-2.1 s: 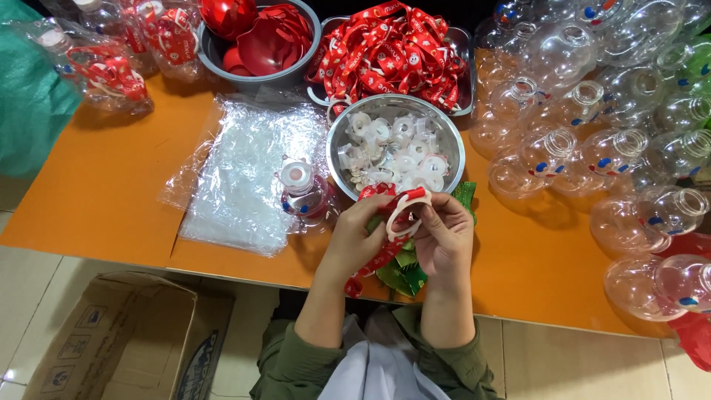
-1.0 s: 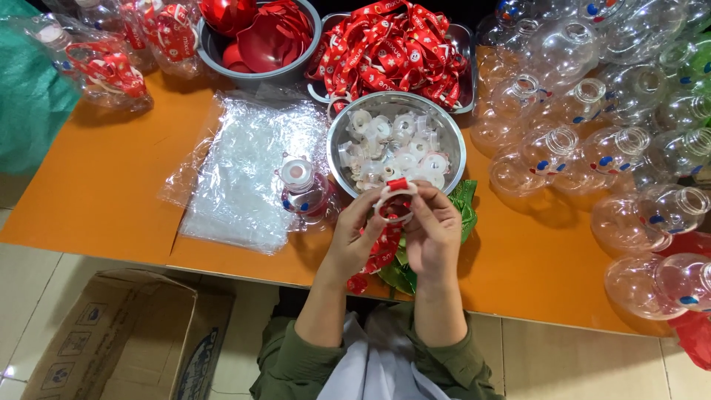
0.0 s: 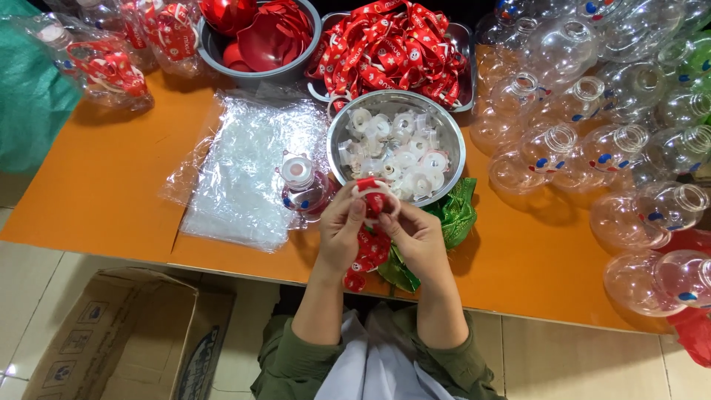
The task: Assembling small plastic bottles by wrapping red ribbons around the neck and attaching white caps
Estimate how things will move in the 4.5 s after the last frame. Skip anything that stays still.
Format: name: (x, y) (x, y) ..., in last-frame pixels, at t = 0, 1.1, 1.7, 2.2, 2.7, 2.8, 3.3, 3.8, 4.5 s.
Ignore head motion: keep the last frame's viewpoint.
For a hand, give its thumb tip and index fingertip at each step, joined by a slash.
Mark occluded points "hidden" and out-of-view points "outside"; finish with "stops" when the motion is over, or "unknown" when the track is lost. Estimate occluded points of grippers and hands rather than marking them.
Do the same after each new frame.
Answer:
red lanyard with white rings: (372, 222) (361, 201) (364, 200) (377, 210) (379, 207) (381, 205) (373, 206) (369, 204) (365, 220)
left hand: (362, 199)/(384, 200) (326, 168)/(376, 160) (324, 152)/(376, 163) (365, 188)/(389, 154) (372, 209)/(399, 201) (372, 211)/(401, 201) (374, 192)/(385, 205) (371, 194)/(381, 201) (358, 180)/(371, 170)
right hand: (377, 215)/(372, 205) (366, 221)/(363, 215) (379, 224)/(375, 209) (398, 173)/(391, 174) (411, 156)/(402, 153) (410, 154)/(402, 149) (396, 158)/(387, 162) (388, 149)/(382, 150) (371, 224)/(367, 209)

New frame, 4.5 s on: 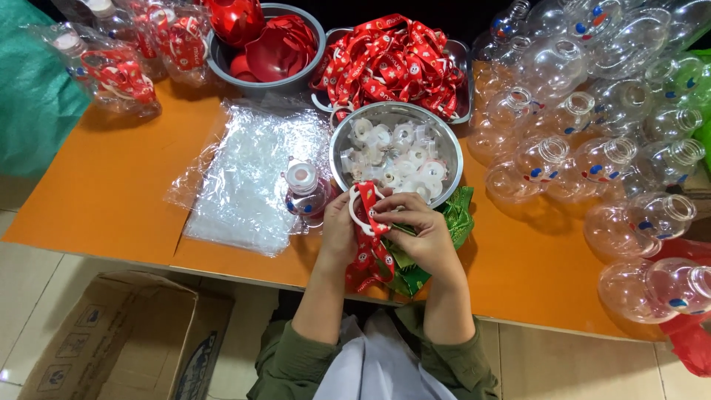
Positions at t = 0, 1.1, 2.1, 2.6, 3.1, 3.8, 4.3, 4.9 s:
red lanyard with white rings: (369, 228) (380, 228) (384, 215) (382, 208) (377, 215) (381, 216) (382, 213) (378, 218)
left hand: (362, 190)/(374, 180) (392, 230)/(396, 216) (385, 238)/(395, 232) (386, 251)/(392, 234) (384, 239)/(383, 212) (375, 224)/(389, 225) (374, 224)/(389, 226) (378, 224)/(383, 212)
right hand: (375, 232)/(371, 218) (389, 205)/(386, 191) (401, 168)/(403, 159) (406, 143)/(409, 137) (390, 173)/(392, 162) (393, 165)/(395, 152) (394, 163)/(397, 150) (384, 182)/(391, 163)

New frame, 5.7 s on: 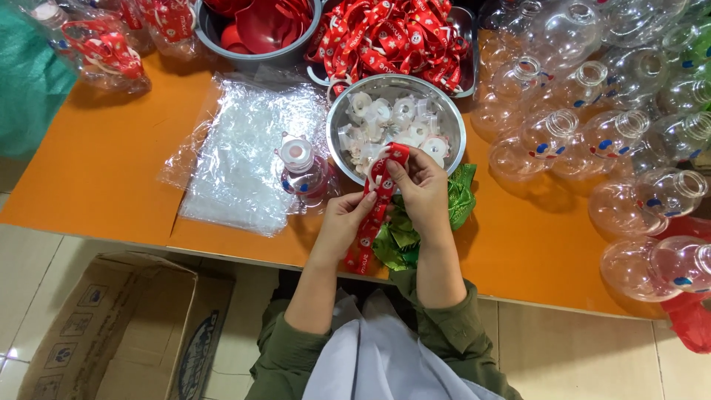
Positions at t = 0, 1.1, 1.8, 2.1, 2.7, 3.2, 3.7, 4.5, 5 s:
red lanyard with white rings: (378, 200) (369, 218) (364, 205) (374, 215) (385, 199) (378, 194) (370, 215) (365, 213) (363, 212)
shiny green cloth: (416, 226) (416, 226) (416, 226) (416, 226) (416, 226) (416, 226) (416, 226) (416, 226) (440, 217)
left hand: (380, 193)/(390, 194) (372, 192)/(382, 190) (357, 179)/(366, 178) (372, 184)/(383, 178) (397, 222)/(399, 214) (373, 196)/(387, 208) (336, 181)/(375, 186) (371, 194)/(371, 183) (368, 191)/(368, 179)
right hand: (387, 161)/(390, 145) (376, 195)/(378, 185) (385, 204)/(371, 182) (375, 203)/(375, 184) (401, 169)/(401, 163) (385, 149)/(387, 138) (380, 212)/(362, 205) (412, 210)/(404, 204) (411, 234)/(400, 231)

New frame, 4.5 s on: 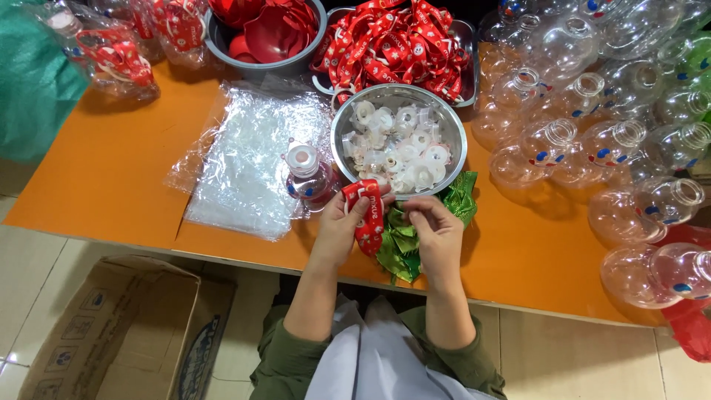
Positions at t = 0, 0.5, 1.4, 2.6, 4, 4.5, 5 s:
clear plastic bag: (242, 152) (242, 152) (242, 152) (242, 152) (214, 148) (263, 195) (368, 239)
shiny green cloth: (424, 227) (439, 216) stops
left hand: (372, 195)/(372, 184) (369, 192)/(370, 181) (371, 216)/(365, 202) (252, 198)/(257, 194) (176, 212)/(155, 199) (189, 209)/(211, 183) (301, 222)/(299, 213)
right hand: (412, 211)/(404, 205) (411, 235)/(400, 232) (378, 216)/(378, 212) (305, 234)/(301, 234) (233, 196)/(223, 184) (322, 212)/(313, 209) (465, 200)/(456, 177)

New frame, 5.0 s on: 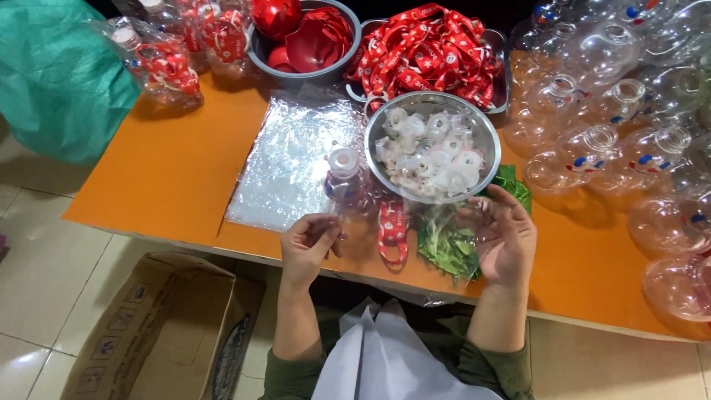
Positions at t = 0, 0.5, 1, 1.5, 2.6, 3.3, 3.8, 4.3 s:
clear plastic bag: (405, 247) (397, 270) (402, 251) (393, 267) (395, 268) (390, 264) stops
left hand: (341, 228)/(339, 220) (372, 244)/(376, 230) (359, 220)/(351, 194) (382, 223)/(386, 214) (397, 245)/(401, 225) (380, 232)/(379, 210) (385, 230)/(380, 227) (379, 225)/(379, 226)
right hand: (503, 211)/(493, 188) (435, 217)/(446, 186) (461, 198)/(479, 178) (388, 234)/(388, 222) (414, 216)/(415, 218) (412, 220)/(414, 218) (415, 219)/(412, 218) (408, 214)/(408, 214)

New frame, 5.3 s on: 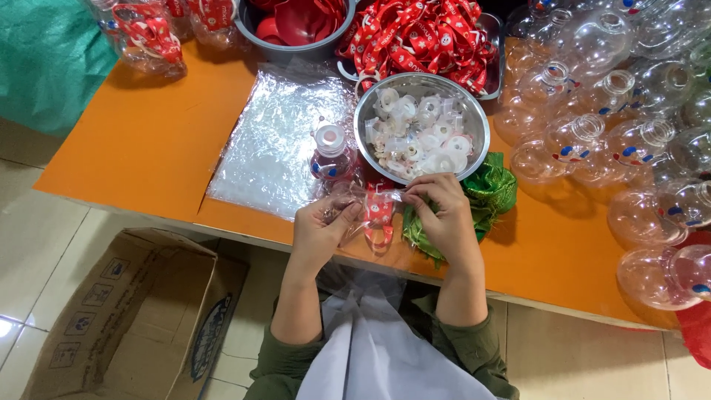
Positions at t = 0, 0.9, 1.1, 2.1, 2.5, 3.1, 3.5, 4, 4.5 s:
clear plastic bag: (375, 244) (376, 240) (376, 240) (284, 203) (158, 168) (274, 133) (274, 133) (274, 138) (268, 145)
clear bottle with white cap: (333, 157) (333, 157) (333, 157) (333, 157) (335, 159) (338, 167) (342, 177) (350, 185) (355, 192)
left hand: (360, 203)/(357, 205) (360, 203)/(356, 197) (375, 219)/(361, 198) (242, 203)/(247, 207) (127, 221)/(146, 219) (271, 162)/(274, 156) (281, 167)/(283, 168) (280, 187)/(290, 176) (311, 189)/(305, 191)
right hand: (405, 193)/(407, 195) (412, 195)/(412, 193) (417, 188)/(414, 192) (372, 170)/(376, 152) (324, 190)/(345, 134) (323, 193)/(349, 145) (326, 204)/(356, 157) (332, 213)/(362, 164) (333, 219)/(366, 172)

